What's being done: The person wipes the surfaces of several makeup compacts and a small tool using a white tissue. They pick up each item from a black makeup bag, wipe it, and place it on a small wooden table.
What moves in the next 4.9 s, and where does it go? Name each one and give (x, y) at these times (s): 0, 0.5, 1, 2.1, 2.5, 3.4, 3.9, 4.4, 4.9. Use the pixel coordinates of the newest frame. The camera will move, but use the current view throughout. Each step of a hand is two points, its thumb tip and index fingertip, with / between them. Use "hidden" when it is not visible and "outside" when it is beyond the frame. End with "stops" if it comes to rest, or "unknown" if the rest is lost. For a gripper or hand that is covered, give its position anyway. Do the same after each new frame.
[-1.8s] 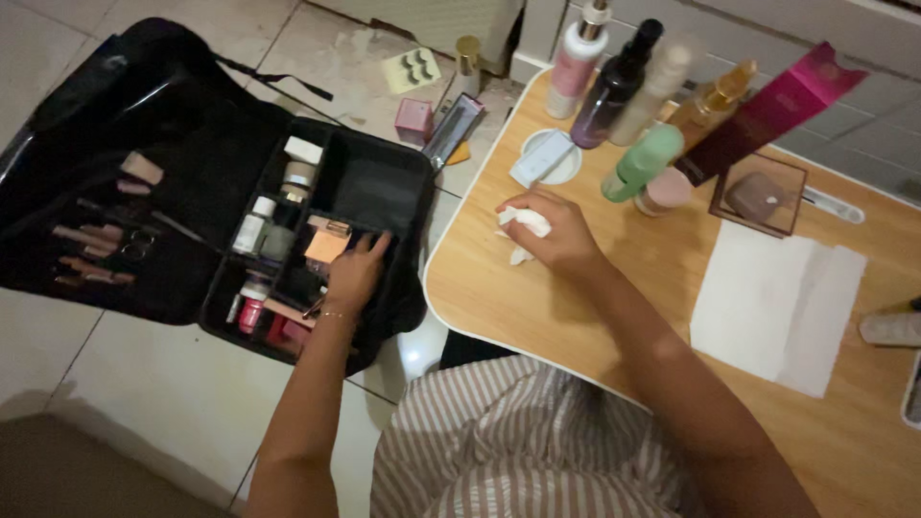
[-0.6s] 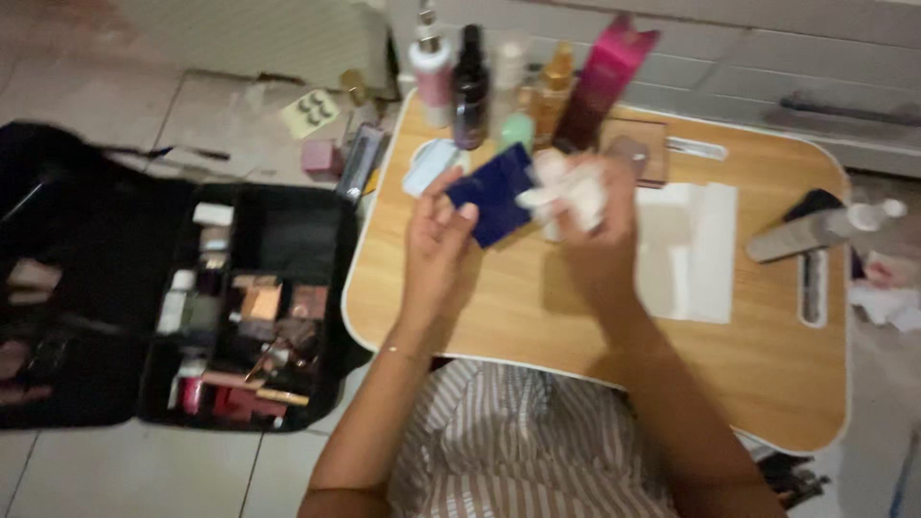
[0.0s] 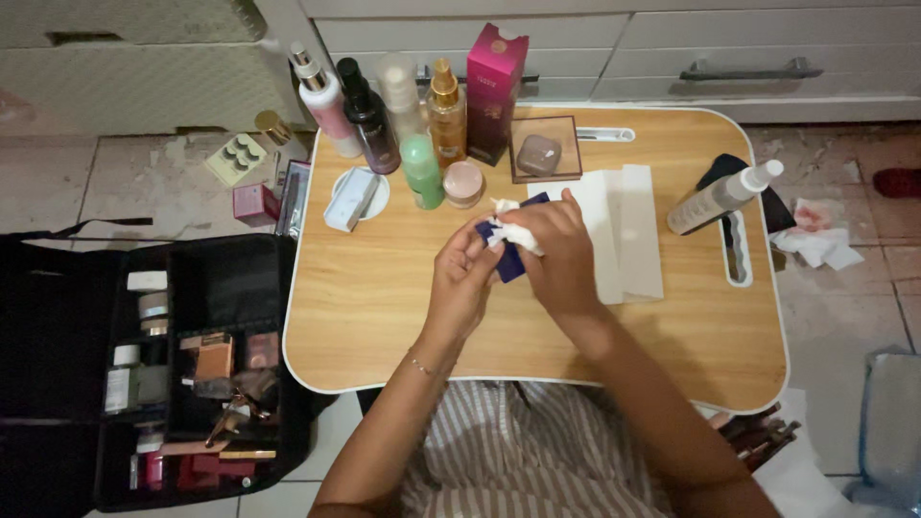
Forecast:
crumpled white tissue: (514, 230) (517, 250) (562, 226) (609, 270) (609, 270) (609, 270) (609, 270) (603, 266) (620, 212)
navy blue square compact: (511, 242) (515, 241) (505, 236) (593, 178) (609, 181) (604, 191) (573, 192) (545, 227) (551, 239)
clear spray bottle with white nozzle: (721, 199) (721, 199) (721, 199) (691, 203) (638, 205) (646, 207) (728, 200) (727, 211) (727, 211)
left hand: (497, 248)/(493, 216) (495, 244)/(493, 212) (472, 217)/(482, 193) (569, 171)/(581, 157) (590, 176)/(599, 154) (583, 181)/(593, 170) (548, 178)/(558, 173) (526, 211)/(532, 205) (548, 251)/(533, 203)
right hand: (514, 242)/(504, 223) (515, 253)/(511, 229) (541, 230)/(546, 215) (667, 211)/(735, 155) (634, 212)/(651, 159) (636, 222)/(653, 165) (697, 194)/(761, 159) (594, 284)/(591, 252) (617, 222)/(616, 199)

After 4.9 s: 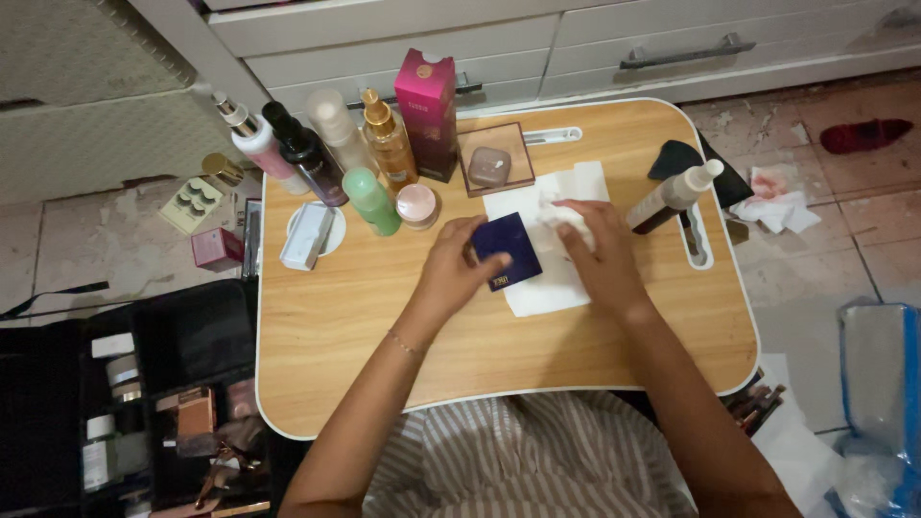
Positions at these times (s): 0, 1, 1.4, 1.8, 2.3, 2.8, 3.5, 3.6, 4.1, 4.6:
crumpled white tissue: (561, 220) (488, 219) (484, 250) (482, 237) (474, 225) (490, 210) (502, 213) (515, 214) (508, 218) (529, 246)
navy blue square compact: (505, 250) (493, 264) (498, 252) (495, 259) (493, 265) (498, 260) stops
left hand: (504, 263)/(483, 217) (503, 305)/(462, 201) (502, 303)/(452, 198) (501, 300)/(447, 198) (503, 300)/(450, 197) (500, 302)/(457, 198) (500, 302)/(464, 198) (502, 302)/(460, 198) (503, 305)/(469, 202) (504, 306)/(469, 203)
right hand: (562, 229)/(559, 206) (497, 261)/(481, 241) (497, 287)/(489, 262) (496, 261)/(498, 249) (488, 251)/(478, 239) (500, 247)/(492, 237) (515, 233)/(509, 228) (521, 242)/(517, 237) (523, 239)/(514, 235) (531, 275)/(529, 270)

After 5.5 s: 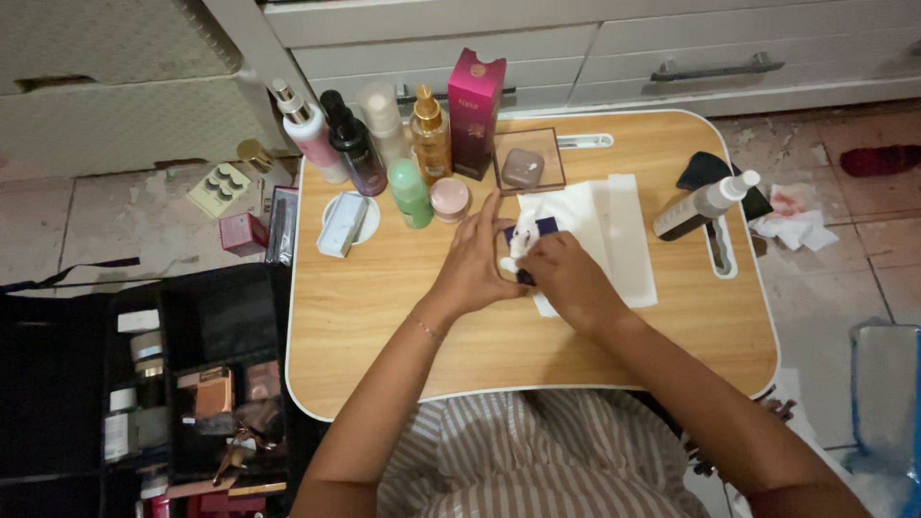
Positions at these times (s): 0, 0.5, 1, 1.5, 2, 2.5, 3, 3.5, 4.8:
crumpled white tissue: (521, 242) (519, 242) (536, 208) (564, 253) (599, 217) (564, 249) (604, 221) (597, 231) (523, 235)
navy blue square compact: (534, 248) (537, 248) (536, 258) (530, 253) (553, 234) (525, 222) (489, 227) (521, 249) (504, 263)
flat white paper towel: (590, 239) (590, 239) (590, 239) (590, 239) (590, 239) (590, 239) (590, 239) (590, 239) (612, 247)
left hand: (533, 294)/(491, 189) (535, 294)/(494, 189) (534, 296)/(493, 190) (532, 297)/(498, 191) (551, 285)/(505, 180) (529, 225)/(496, 174) (428, 195)/(483, 162) (489, 201)/(554, 204) (473, 226)/(517, 225)
right hand: (536, 282)/(522, 265) (534, 285)/(518, 263) (544, 235)/(537, 221) (586, 282)/(578, 271) (582, 240)/(588, 210) (543, 256)/(560, 225) (607, 236)/(607, 211) (599, 238)/(592, 212) (524, 267)/(514, 238)

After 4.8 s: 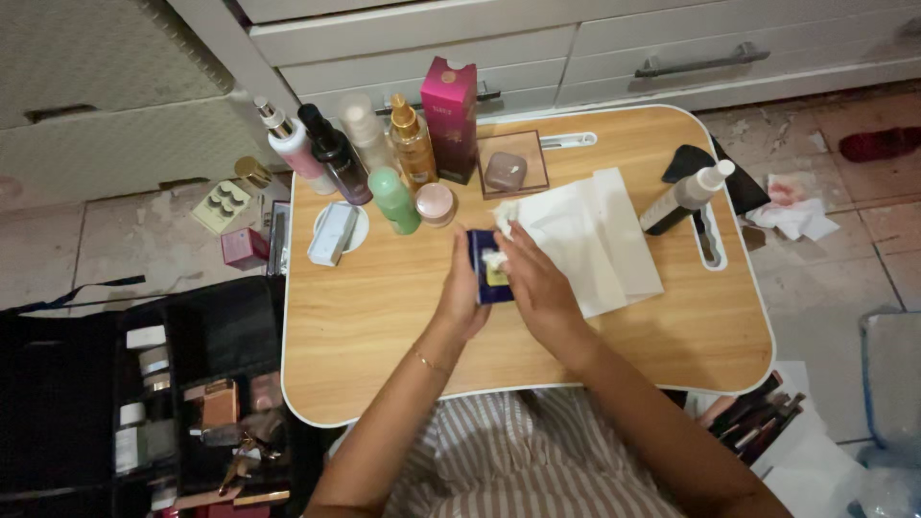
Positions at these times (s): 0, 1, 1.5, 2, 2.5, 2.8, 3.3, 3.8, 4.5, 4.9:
crumpled white tissue: (502, 237) (590, 258) (526, 173) (552, 162) (377, 234) (261, 324) (234, 318) (234, 322) (218, 352) (326, 294)
navy blue square compact: (491, 266) (490, 236) (487, 232) (466, 236) (438, 260) stops
small concealer tube with pink cap: hidden hidden hidden hidden hidden hidden hidden hidden (196, 353) (294, 303)
flat white paper towel: (584, 245) (571, 251) (578, 267) stops
left hand: (455, 231)/(500, 228) (510, 240)/(481, 210) (512, 235)/(476, 199) (505, 229)/(475, 189) (275, 293)/(270, 309) (166, 401)/(167, 403) (229, 401)/(184, 407) (218, 406)/(186, 404) (192, 369)/(192, 358) (280, 330)/(269, 317)
right hand: (505, 269)/(493, 240) (559, 254)/(569, 251) (509, 168)/(516, 159) (563, 124)/(563, 111) (355, 252)/(355, 215) (256, 333)/(239, 316) (220, 313)/(214, 303) (217, 319)/(211, 309) (191, 347)/(178, 328) (301, 289)/(298, 279)

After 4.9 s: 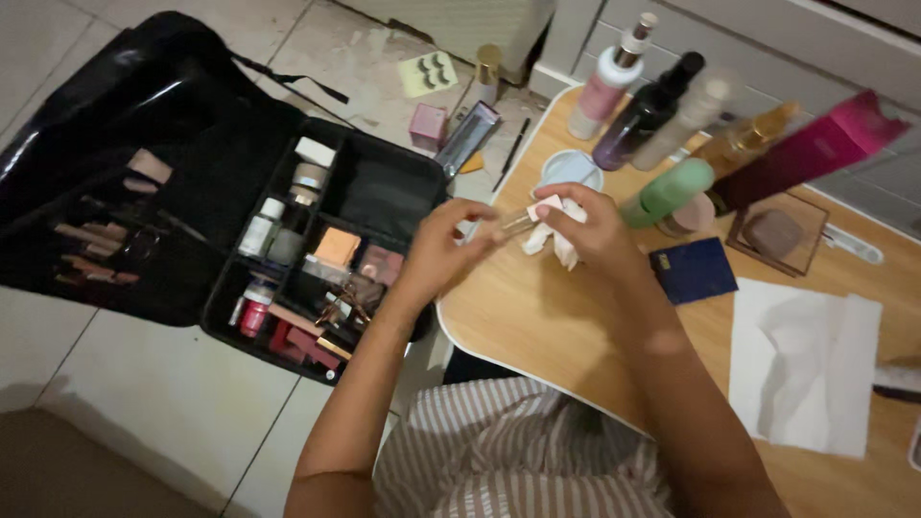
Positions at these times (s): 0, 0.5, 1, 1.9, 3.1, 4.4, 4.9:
crumpled white tissue: (555, 230) (629, 237) (615, 245) (741, 285) (751, 298) (698, 288) (742, 278)
small concealer tube with pink cap: (521, 220) (555, 235) (593, 261) (663, 277) (707, 305) (668, 250) (626, 234)
left hand: (495, 237)/(489, 217) (543, 255)/(544, 237) (595, 281)/(604, 249) (680, 292)/(680, 267) (701, 303)/(722, 307) (671, 287)/(677, 274) (622, 251)/(627, 232)
right hand: (540, 212)/(535, 198) (621, 215)/(618, 200) (629, 226)/(623, 194) (809, 252)/(775, 240) (801, 256)/(755, 239) (726, 232)/(712, 250) (784, 238)/(772, 263)

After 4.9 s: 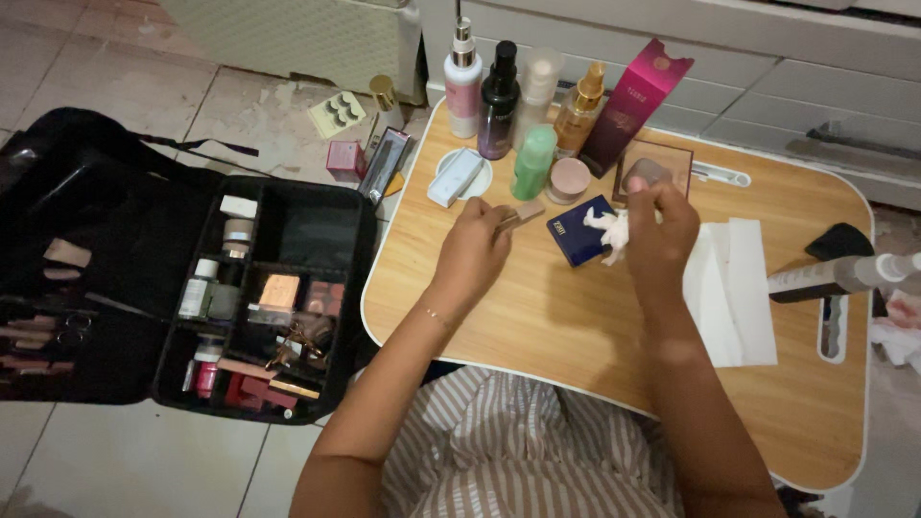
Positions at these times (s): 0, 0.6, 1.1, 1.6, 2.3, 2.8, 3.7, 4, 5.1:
crumpled white tissue: (612, 230) (410, 263) (357, 276) (357, 278) (426, 268) (594, 305) (684, 297) stops
clear spray bottle with white nozzle: (839, 276) (839, 276) (839, 276) (839, 276) (839, 276) (839, 276) (858, 316) (830, 342) (713, 279)
shiny rose-gold square compact: (279, 292) (279, 292) (279, 292) (280, 299) (319, 232) (564, 196) (720, 214) (754, 221) (742, 230)
left hand: (508, 231)/(509, 213) (301, 250)/(313, 270) (305, 305)/(264, 297) (288, 306)/(270, 300) (298, 249)/(297, 230) (570, 212)/(573, 171) (701, 155)/(771, 170) (726, 144)/(824, 171) (715, 159)/(801, 190)
right hand: (635, 186)/(635, 211) (388, 227)/(391, 231) (328, 249)/(335, 246) (333, 250)/(337, 248) (396, 232)/(389, 219) (589, 278)/(588, 257) (918, 314)/outside (919, 336)/outside (731, 285)/(777, 239)

